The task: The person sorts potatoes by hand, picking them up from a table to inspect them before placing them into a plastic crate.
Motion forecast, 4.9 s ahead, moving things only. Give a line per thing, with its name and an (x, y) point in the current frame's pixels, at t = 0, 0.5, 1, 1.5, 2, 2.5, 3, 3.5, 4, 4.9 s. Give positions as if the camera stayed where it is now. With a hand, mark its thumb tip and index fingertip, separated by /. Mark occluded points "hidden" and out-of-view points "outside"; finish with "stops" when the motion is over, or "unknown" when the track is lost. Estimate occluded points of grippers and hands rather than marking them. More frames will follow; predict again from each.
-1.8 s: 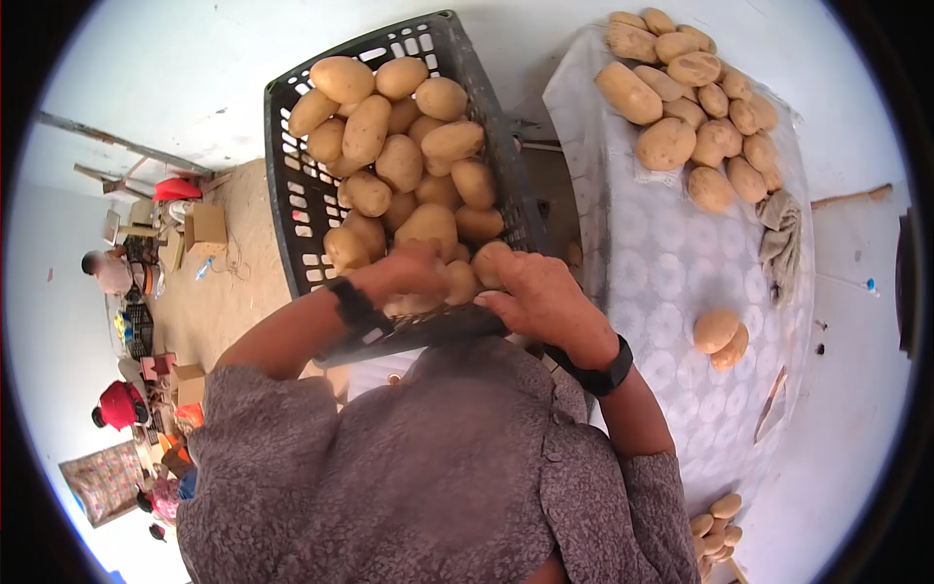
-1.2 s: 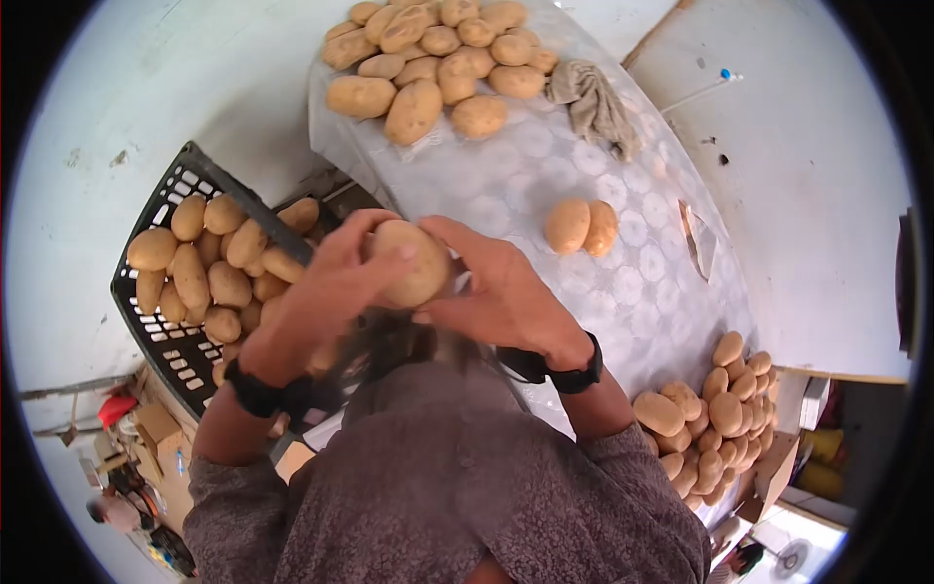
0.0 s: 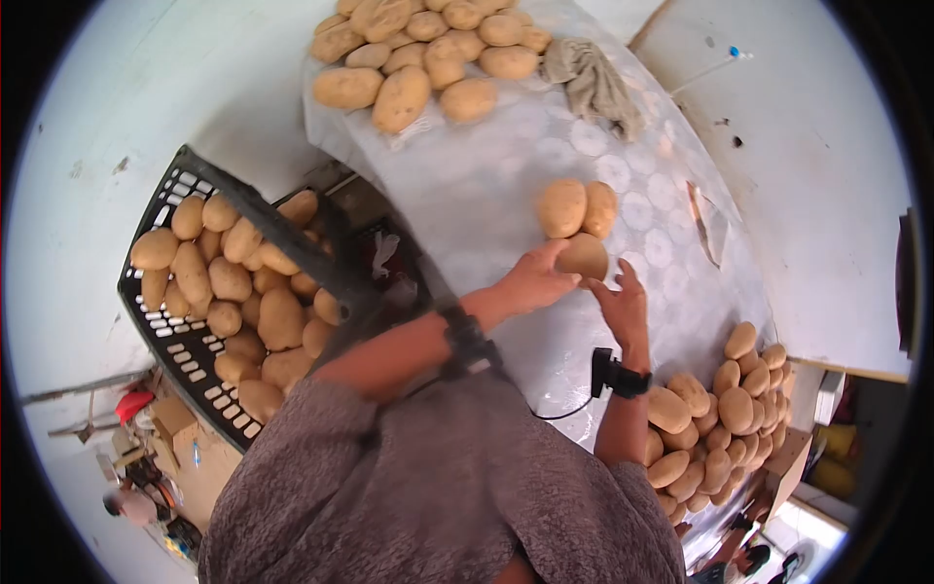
oblong tan potato: (260, 400) (260, 400) (260, 400) (269, 408) (266, 402) (240, 347) (414, 264) (639, 253) (642, 222) (630, 233)
left hand: (575, 277)/(567, 247) (434, 312)/(446, 275) (227, 338)/(232, 325) (261, 408)/(265, 387) (260, 399)/(263, 383) (241, 363)/(231, 329) (389, 290)/(398, 242) (630, 282)/(633, 239) (632, 257)/(640, 238) (363, 233)/(372, 183)
right hand: (590, 281)/(622, 260) (551, 271)/(574, 230) (305, 345)/(288, 295) (283, 386)/(273, 358) (294, 373)/(282, 341) (280, 360)/(259, 299) (429, 295)/(428, 214) (651, 262)/(656, 239) (638, 230)/(656, 217) (595, 168)/(620, 149)

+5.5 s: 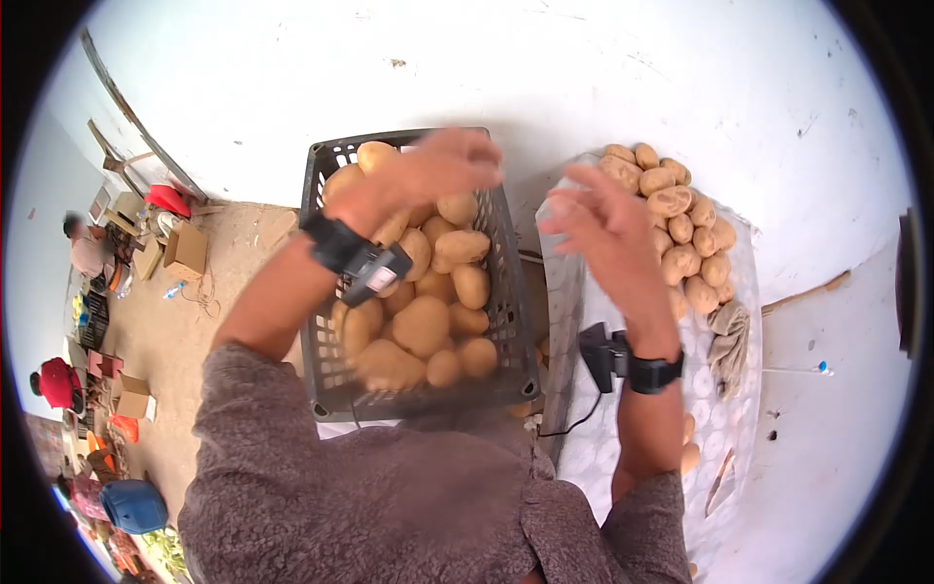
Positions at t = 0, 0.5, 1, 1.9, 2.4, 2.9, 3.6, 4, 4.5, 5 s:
elongated speckled potato: (461, 247) (469, 240) (506, 228) (679, 484) (660, 481) stops
long tan potato: (391, 225) (391, 225) (391, 225) (391, 225) (391, 225) (391, 225) (394, 204) (399, 207) (562, 289) (664, 453)
left hand: (501, 175)/(495, 159) (477, 261)/(479, 238) (516, 205)/(523, 203) (674, 497)/(669, 475) (654, 504)/(648, 497) (682, 413)/(682, 396) (415, 218)/(396, 196) (410, 219)/(387, 194) (561, 270)/(563, 249) (663, 451)/(675, 426)
right hand: (559, 200)/(564, 178) (492, 251)/(503, 234) (558, 288)/(583, 251) (670, 482)/(672, 486) (638, 487)/(651, 492) (682, 458)/(695, 460) (452, 275)/(471, 249) (449, 274)/(466, 252) (558, 311)/(575, 258) (656, 460)/(667, 431)

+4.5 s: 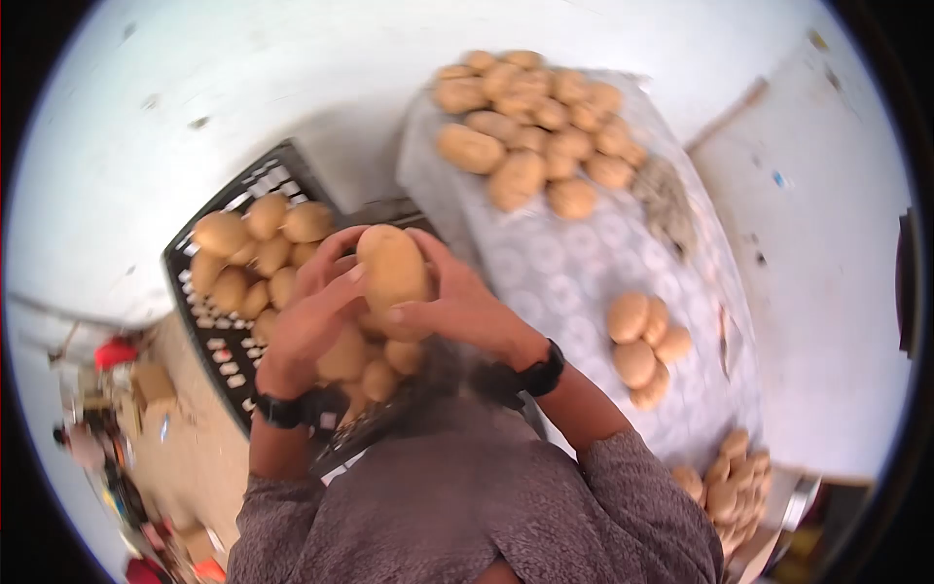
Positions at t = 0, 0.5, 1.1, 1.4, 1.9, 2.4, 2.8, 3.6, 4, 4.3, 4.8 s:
long tan potato: (394, 277) (629, 373) (686, 380) stops
smooth oval potato: (220, 232) (220, 232) (220, 232) (220, 232) (220, 232) (223, 237) (231, 233) (284, 215) (642, 332) (673, 410) (655, 424)
left hand: (366, 268)/(378, 232) (621, 382)/(628, 342) (616, 389)/(612, 372) (601, 389)/(596, 370) (504, 324)/(497, 295) (215, 237)/(192, 225) (226, 227)/(196, 234) (257, 219)/(266, 190) (642, 326)/(644, 292) (669, 416)/(678, 382) (639, 450)/(645, 412)
right hand: (392, 311)/(400, 231) (621, 390)/(626, 344) (678, 376)/(694, 372) (671, 375)/(689, 376) (693, 347)/(722, 337) (506, 259)/(523, 198) (325, 326)/(328, 274) (404, 309)/(431, 229) (652, 376)/(653, 337) (672, 431)/(682, 407) (656, 439)/(677, 419)

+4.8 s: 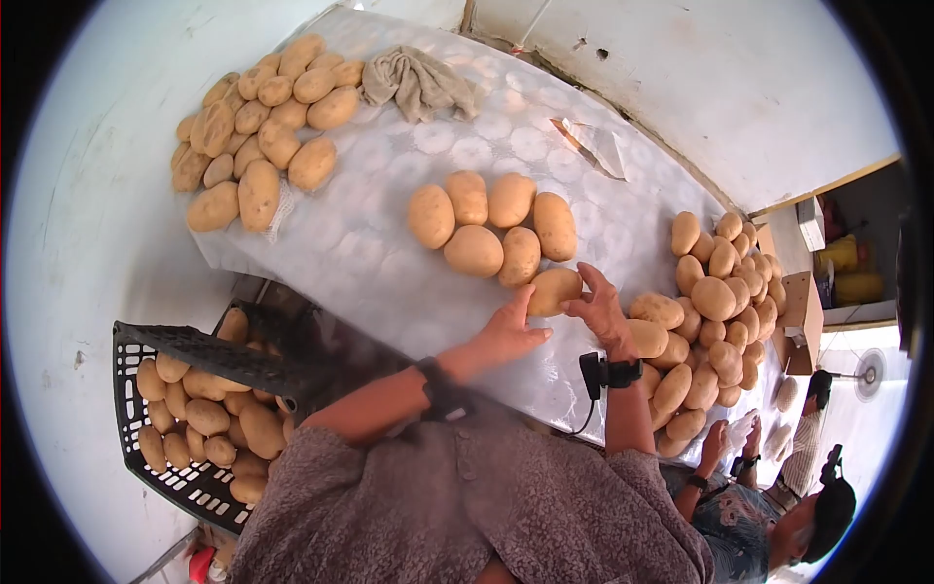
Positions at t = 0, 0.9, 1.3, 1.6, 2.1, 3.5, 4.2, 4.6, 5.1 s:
smooth oval potato: (553, 291) (542, 307) stops
plump speckled potato: (207, 416) (207, 416) (207, 416) (207, 416) (210, 417) (522, 274) (610, 261) (603, 264) (591, 259)
left hand: (547, 332)/(530, 287) (476, 354)/(472, 309) (193, 382)/(181, 342) (169, 404)/(161, 398) (213, 406)/(186, 401) (510, 309)/(508, 223) (601, 264)/(617, 243) (596, 265)/(605, 248) (557, 279)/(554, 263)
right hand: (564, 305)/(579, 265) (565, 262)/(589, 225) (343, 300)/(340, 230) (209, 444)/(185, 400) (229, 456)/(219, 429) (550, 304)/(535, 257) (605, 280)/(604, 267) (602, 283)/(603, 279) (598, 283)/(608, 279)

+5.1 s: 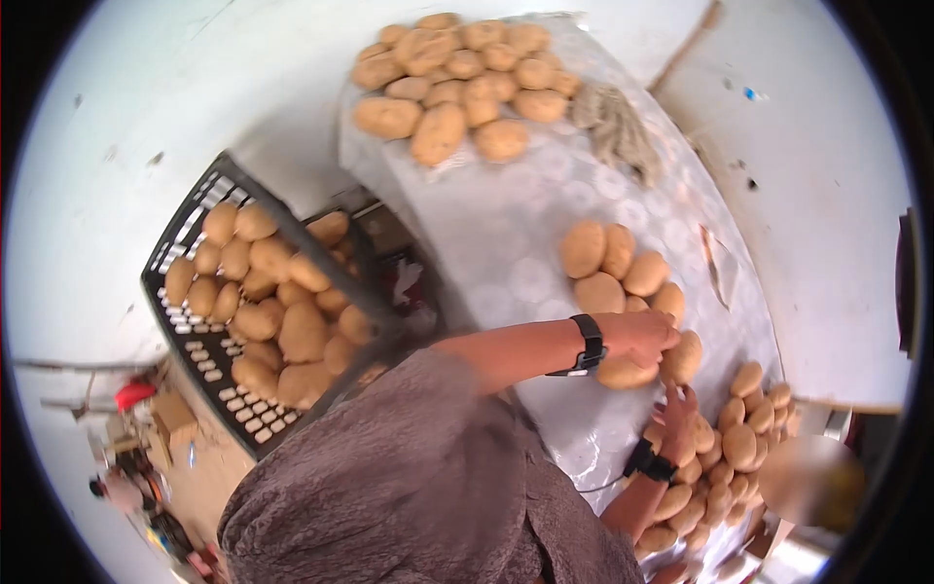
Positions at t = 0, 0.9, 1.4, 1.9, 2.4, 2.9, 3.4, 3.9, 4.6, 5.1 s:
large wide potato: (302, 331) (302, 331) (308, 334) (317, 336) (313, 333) (288, 321) (366, 282) (554, 335) (579, 345) (562, 345)
left hand: (653, 359)/(658, 345) (288, 286)/(284, 279) (305, 325)/(296, 318) (321, 329)/(308, 305) (304, 341)/(312, 305) (280, 326)/(280, 295) (319, 279)/(352, 233) (545, 327)/(543, 312) (568, 339)/(557, 327) (538, 355)/(531, 336)
right hand: (671, 381)/(677, 383) (340, 327)/(340, 268) (311, 360)/(303, 325) (320, 363)/(321, 337) (321, 357)/(324, 334) (316, 345)/(315, 304) (395, 339)/(400, 264) (567, 363)/(576, 331) (591, 357)/(610, 333) (583, 331)/(599, 295)

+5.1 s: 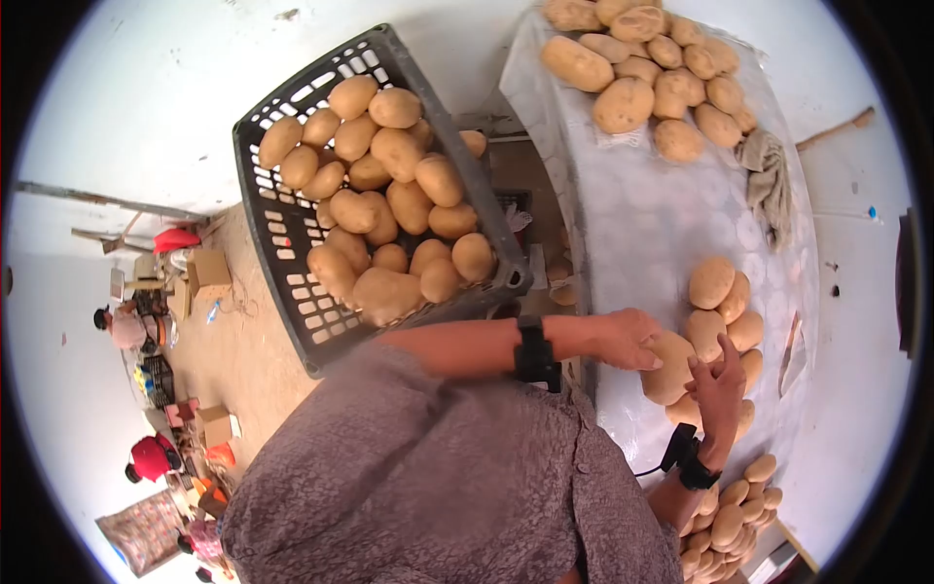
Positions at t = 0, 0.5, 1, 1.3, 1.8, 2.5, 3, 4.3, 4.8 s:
small oval potato: (439, 280) (439, 280) (438, 285) (437, 282) (429, 223) (682, 299) (672, 306) (645, 299) (645, 299)
left hand: (652, 369)/(646, 345) (451, 219)/(456, 202) (456, 281)/(439, 271) (454, 288)/(449, 270) (412, 221)/(442, 192) (664, 309)/(691, 271) (664, 315)/(677, 279) (395, 260)/(392, 242) (386, 298)/(382, 274)
right hand: (695, 363)/(717, 336) (526, 286)/(538, 217) (449, 282)/(460, 249) (445, 280)/(460, 253) (479, 259)/(504, 192) (685, 327)/(697, 287) (681, 321)/(695, 303) (438, 282)/(452, 257) (441, 297)/(444, 267)

